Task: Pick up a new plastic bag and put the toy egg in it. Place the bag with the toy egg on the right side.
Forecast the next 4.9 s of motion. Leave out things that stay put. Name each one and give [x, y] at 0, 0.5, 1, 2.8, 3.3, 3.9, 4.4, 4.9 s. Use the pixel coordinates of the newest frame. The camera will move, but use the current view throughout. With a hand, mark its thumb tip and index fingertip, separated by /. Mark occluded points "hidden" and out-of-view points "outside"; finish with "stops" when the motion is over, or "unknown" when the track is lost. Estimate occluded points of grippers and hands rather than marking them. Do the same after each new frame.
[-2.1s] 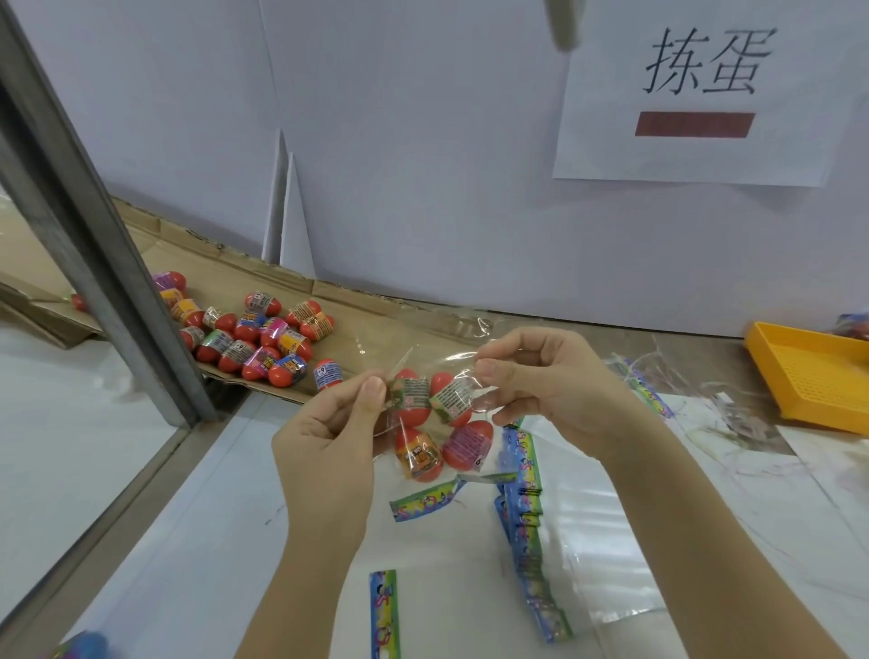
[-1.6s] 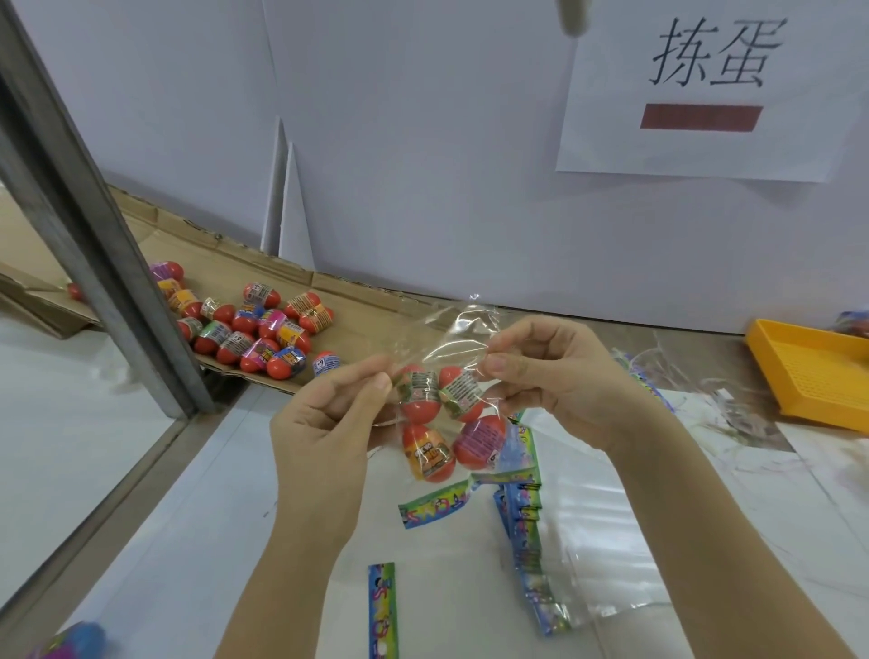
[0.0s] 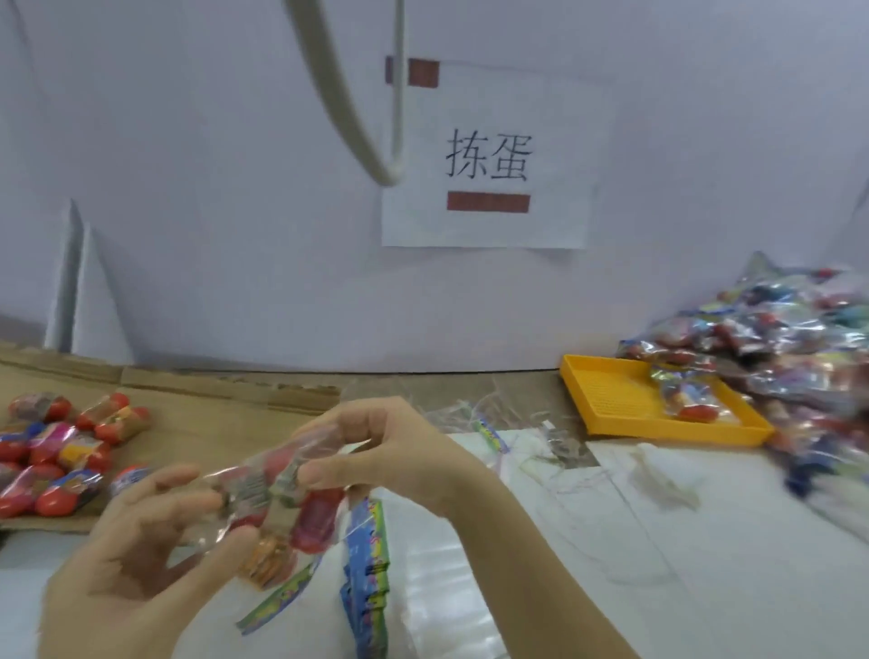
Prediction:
clear plastic bag with colorful header: hidden hidden hidden [262, 588] [184, 552] [160, 535] [200, 572] [233, 594]
red toy egg with blue and white wrapper: [129, 480] [129, 480] [129, 480] [129, 480] [129, 480] [293, 385] [250, 438] [246, 492]

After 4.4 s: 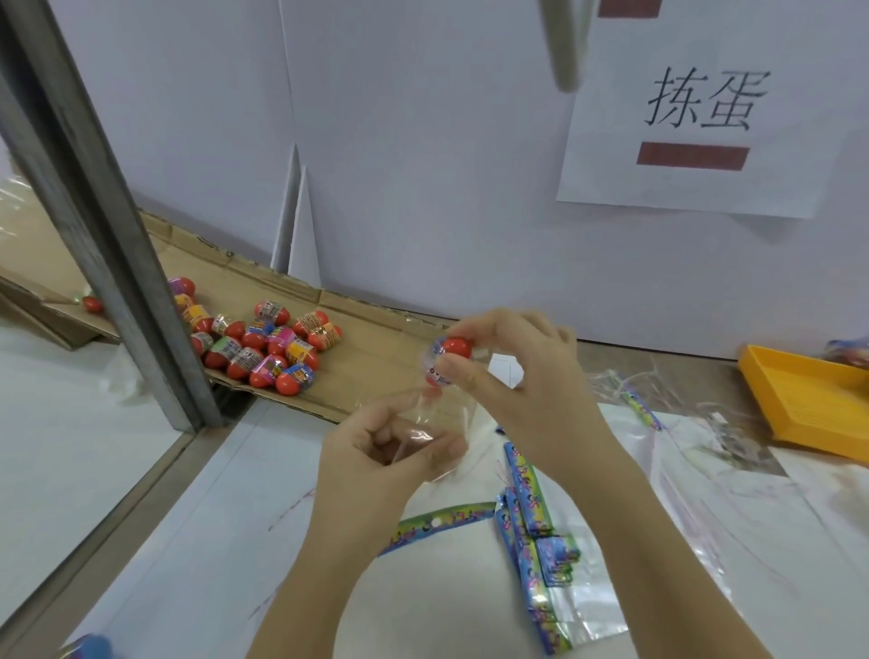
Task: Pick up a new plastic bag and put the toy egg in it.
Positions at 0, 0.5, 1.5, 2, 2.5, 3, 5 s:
clear plastic bag with colorful header: [428, 455] [456, 478] [460, 458] [446, 476] [445, 491] [446, 483] [370, 385]
red toy egg with blue and white wrapper: [447, 360] [432, 407] [454, 380] [450, 382] [437, 407] [437, 429] [353, 409]
left hand: [463, 451]/[445, 416] [466, 440]/[452, 383] [441, 427]/[448, 393] [428, 417]/[437, 393] [422, 399]/[416, 372] [433, 415]/[451, 415] [395, 425]/[388, 389]
right hand: [430, 365]/[441, 348] [418, 398]/[413, 389] [468, 363]/[454, 357] [466, 364]/[447, 359] [435, 404]/[431, 380] [431, 394]/[422, 396] unknown

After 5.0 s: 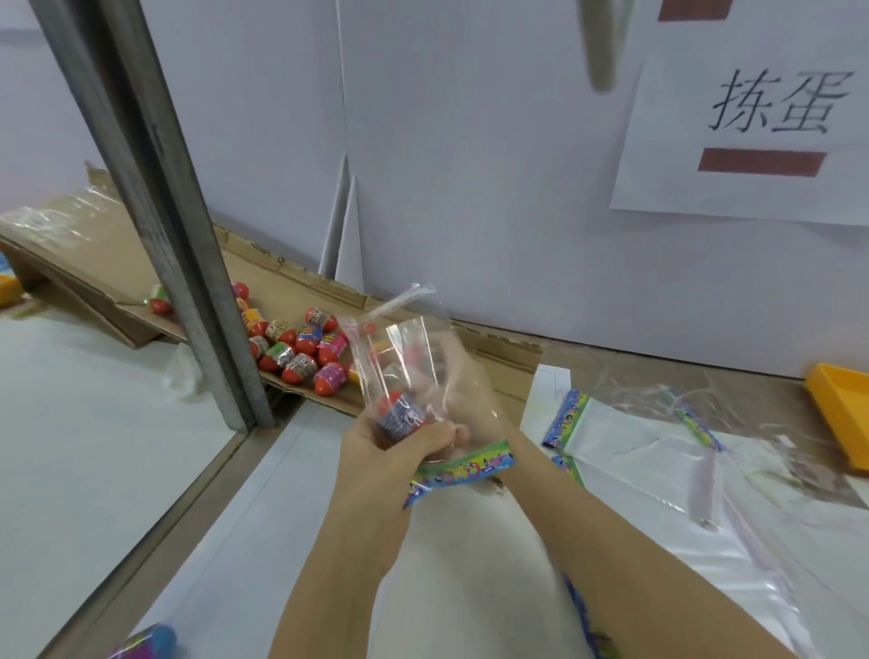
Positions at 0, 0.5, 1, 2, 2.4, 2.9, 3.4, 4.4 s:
clear plastic bag with colorful header: [424, 394] [475, 410] [486, 418] [510, 429] [508, 428] [511, 435] [506, 438] [503, 430]
red toy egg with blue and white wrapper: [402, 416] [454, 435] [475, 451] [474, 467] [481, 459] [493, 466] [489, 469] [467, 447]
red toy egg with blue and orange wrapper: hidden [561, 330] [583, 326] [511, 431] [520, 432] [537, 429] [531, 439] [511, 437]
left hand: [451, 436]/[440, 398] [501, 461]/[483, 412] [514, 463]/[495, 409] [523, 476]/[516, 408] [529, 465]/[513, 417] [539, 458]/[518, 411] [513, 444]/[510, 406] [513, 444]/[502, 398]

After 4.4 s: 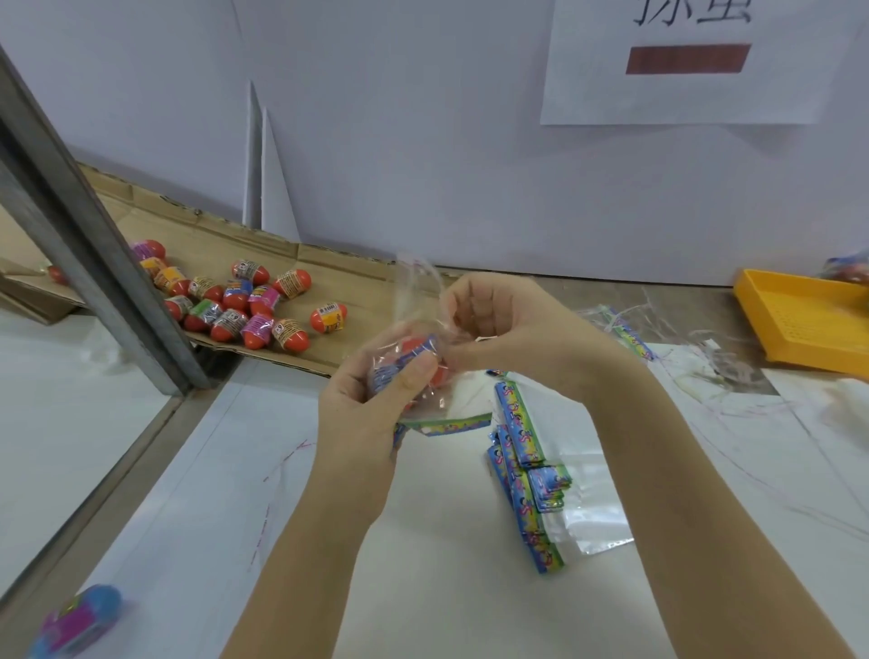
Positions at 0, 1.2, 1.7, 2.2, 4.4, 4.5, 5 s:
clear plastic bag with colorful header: [428, 356] [427, 332] [313, 296] [317, 305] [386, 316] [409, 321] [440, 343]
red toy egg with blue and white wrapper: [390, 376] [404, 368] [312, 351] [302, 352] [375, 382] [393, 388] [421, 406]
red toy egg with blue and orange wrapper: [425, 359] [439, 367] [361, 337] [350, 336] [414, 369] [430, 377] [452, 398]
red toy egg with yellow-orange wrapper: [329, 317] [329, 317] hidden hidden [370, 320] [388, 325] [419, 342]
red toy egg with golden-brown wrapper: [289, 336] [289, 336] hidden hidden [470, 232] [530, 193] [473, 273]
thin adhesive backing strip: hidden hidden hidden hidden [377, 220] [403, 227] [435, 250]
left hand: [432, 367]/[424, 325] [387, 344]/[417, 338] [367, 338]/[360, 320] [355, 340]/[316, 278] [369, 331]/[402, 307] [387, 339]/[422, 320] [420, 363]/[443, 348]
right hand: [444, 362]/[437, 329] [417, 343]/[419, 327] [431, 230]/[378, 262] [365, 279]/[353, 262] [446, 244]/[466, 208] [529, 201]/[554, 168] [461, 264]/[468, 225]

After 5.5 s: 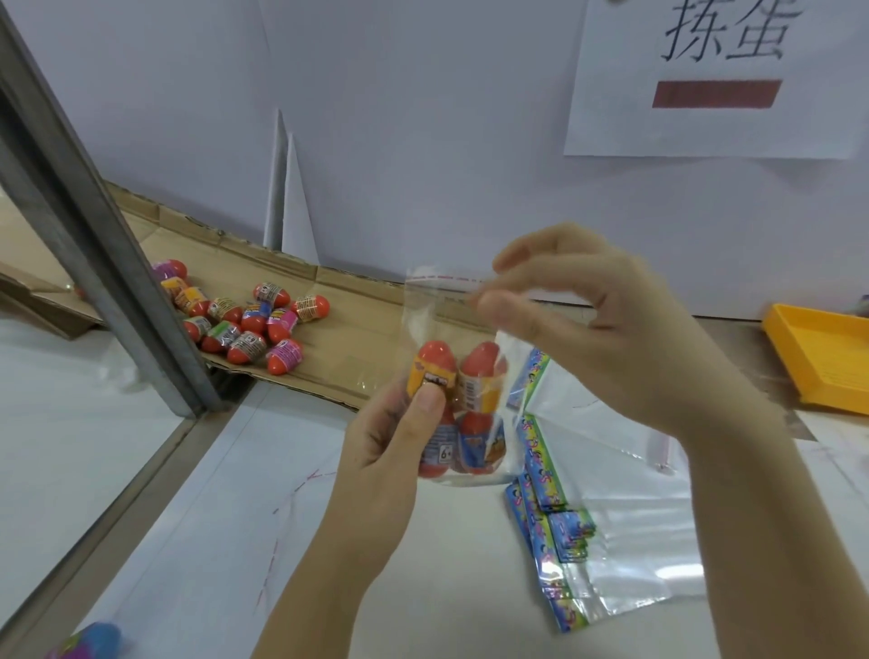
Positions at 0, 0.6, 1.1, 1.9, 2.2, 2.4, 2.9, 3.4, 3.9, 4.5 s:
clear plastic bag with colorful header: [456, 383] [439, 381] [416, 386] [412, 403] [440, 428] [438, 427] [445, 426] [444, 424] [446, 436] [453, 439]
red toy egg with blue and white wrapper: [437, 446] [424, 436] [401, 435] [400, 454] [425, 468] [425, 470] [425, 473] [426, 476] hidden hidden
red toy egg with blue and orange wrapper: [479, 440] [471, 431] [444, 429] [439, 440] [455, 461] [440, 462] [450, 472] [455, 471] [452, 481] [453, 481]
red toy egg with yellow-orange wrapper: [433, 371] [419, 370] [394, 379] [391, 399] [431, 415] [434, 409] [439, 420] [435, 422] [443, 431] [448, 431]
red toy egg with golden-brown wrapper: [479, 376] [464, 377] [435, 377] [426, 393] [436, 401] [443, 406] [462, 421] [462, 420] [466, 430] [470, 430]
thin adhesive backing strip: [445, 280] [428, 286] [391, 297] [392, 317] [403, 321] [411, 324] [431, 330] [451, 336] hidden hidden
left hand: [444, 388]/[471, 358] [408, 381]/[454, 367] [391, 372]/[407, 350] [367, 371]/[365, 338] [411, 382]/[403, 342] [418, 391]/[407, 341] [423, 386]/[432, 346] [408, 384]/[413, 340] [429, 389]/[434, 348] [432, 397]/[437, 349]
right hand: [466, 296]/[459, 299] [429, 355]/[436, 356] [432, 359]/[426, 353] [434, 324]/[445, 288] [406, 337]/[398, 324] [419, 326]/[419, 335] [451, 323]/[445, 327] [522, 306]/[516, 298] [436, 343]/[432, 341] [447, 334]/[435, 332]

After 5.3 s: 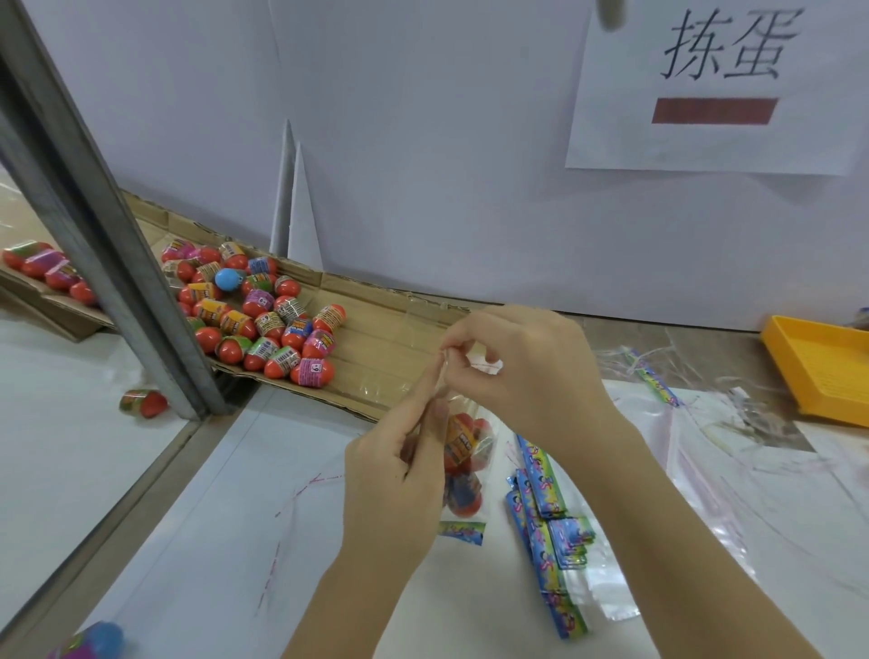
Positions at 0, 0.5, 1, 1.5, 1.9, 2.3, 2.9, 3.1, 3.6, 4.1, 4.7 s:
clear plastic bag with colorful header: [462, 448] [472, 453] [466, 458] [469, 457] [470, 449] [452, 447] [443, 439] [445, 444] [457, 446] [593, 470] [582, 503]
red toy egg with blue and white wrapper: hidden hidden hidden hidden hidden [434, 490] [421, 481] [424, 484] [434, 484] [560, 502] [555, 529]
red toy egg with blue and orange wrapper: [463, 492] [478, 503] [468, 500] [470, 502] [476, 497] [467, 491] [459, 478] [459, 480] [476, 480] [609, 507] [602, 529]
red toy egg with yellow-orange wrapper: [458, 443] [467, 446] [460, 445] [461, 447] [462, 438] [442, 434] [423, 423] [427, 426] [437, 425] [568, 440] [550, 470]
red toy egg with golden-brown wrapper: [481, 443] [493, 453] [483, 450] [485, 452] [488, 446] [475, 439] [459, 424] [461, 429] [476, 426] [614, 447] [591, 478]
thin adhesive backing strip: hidden [486, 363] [471, 361] [458, 359] [451, 360] [581, 276] hidden hidden hidden hidden hidden
left hand: [438, 400]/[441, 353] [442, 407]/[454, 358] [440, 401]/[448, 363] [434, 407]/[444, 363] [438, 400]/[441, 354] [406, 402]/[411, 357] [388, 389]/[385, 349] [394, 389]/[390, 353] [406, 392]/[404, 355] [561, 402]/[554, 368] [532, 454]/[539, 442]
right hand: [454, 348]/[443, 349] [512, 308]/[501, 307] [448, 355]/[453, 357] [448, 366]/[453, 349] [454, 346]/[459, 350] [624, 255]/[625, 267] [672, 362]/[679, 313] [655, 406]/[627, 319] [679, 353]/[647, 330] [638, 437]/[603, 406] [609, 450]/[601, 441]

